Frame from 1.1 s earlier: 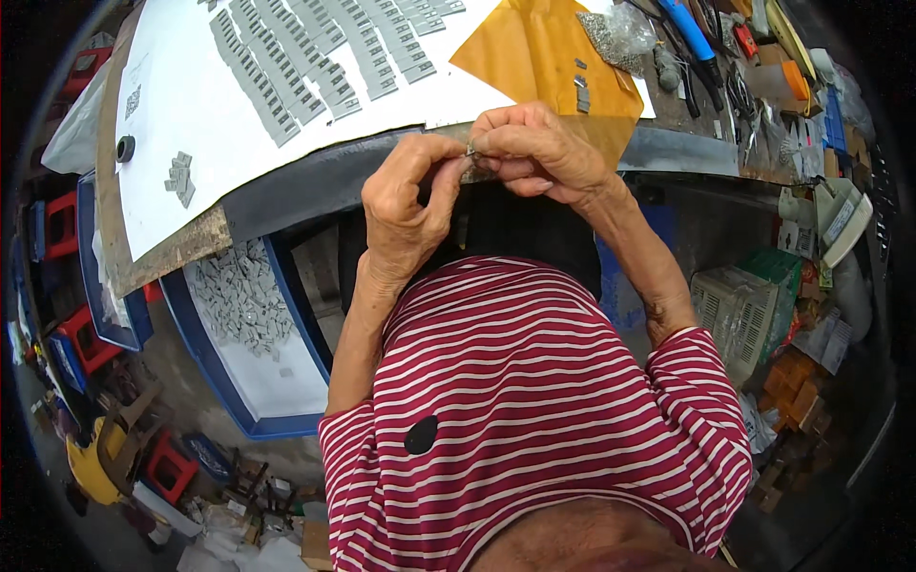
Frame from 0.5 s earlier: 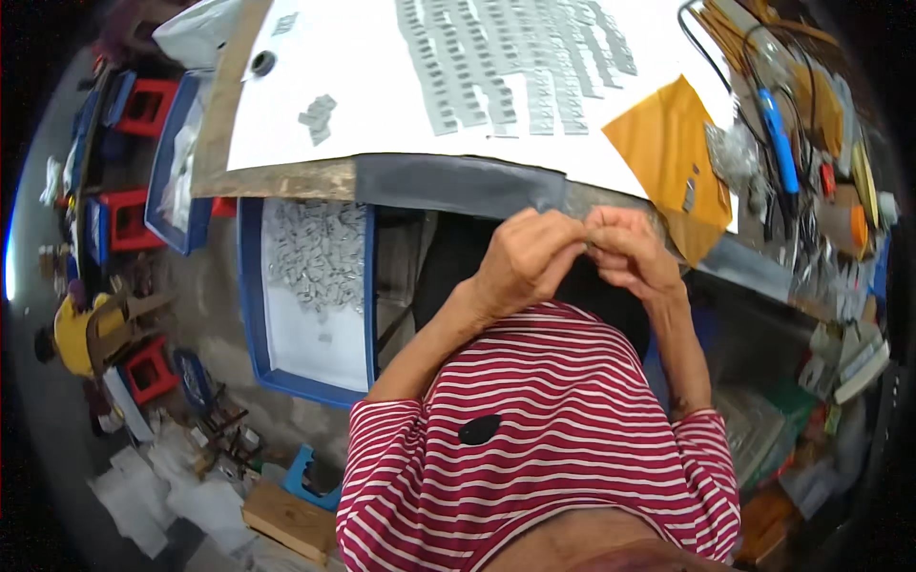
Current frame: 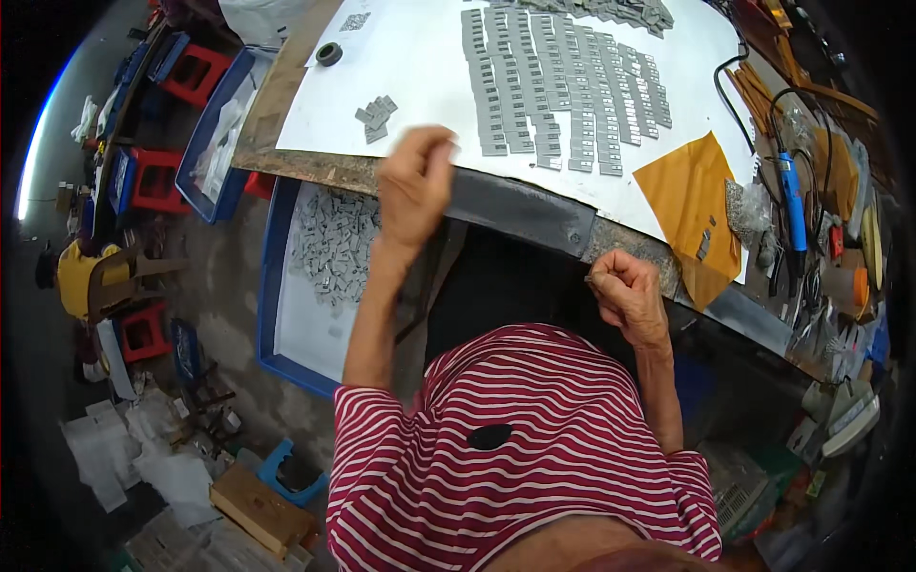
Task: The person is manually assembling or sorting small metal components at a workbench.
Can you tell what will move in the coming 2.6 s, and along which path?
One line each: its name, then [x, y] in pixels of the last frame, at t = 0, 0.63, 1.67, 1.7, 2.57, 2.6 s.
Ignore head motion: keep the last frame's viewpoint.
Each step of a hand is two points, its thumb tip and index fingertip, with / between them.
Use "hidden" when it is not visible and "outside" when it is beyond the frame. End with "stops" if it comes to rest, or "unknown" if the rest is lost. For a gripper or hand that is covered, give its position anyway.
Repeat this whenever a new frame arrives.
small gray rectangular plate: [376, 114] [377, 114] [607, 233] [608, 234] [611, 245] [611, 245]
tiny metal spring clip: [587, 279] [586, 279] [619, 247] stops
left hand: [443, 150]/[446, 140] [380, 122]/[375, 116] [599, 224]/[608, 217] [599, 226]/[608, 218] [606, 238]/[612, 230] [605, 238]/[612, 229]
right hand: [598, 273]/[597, 283] [595, 274]/[596, 285] [629, 251]/[627, 254] [628, 251]/[626, 255] [623, 248]/[619, 255] [622, 247]/[618, 253]

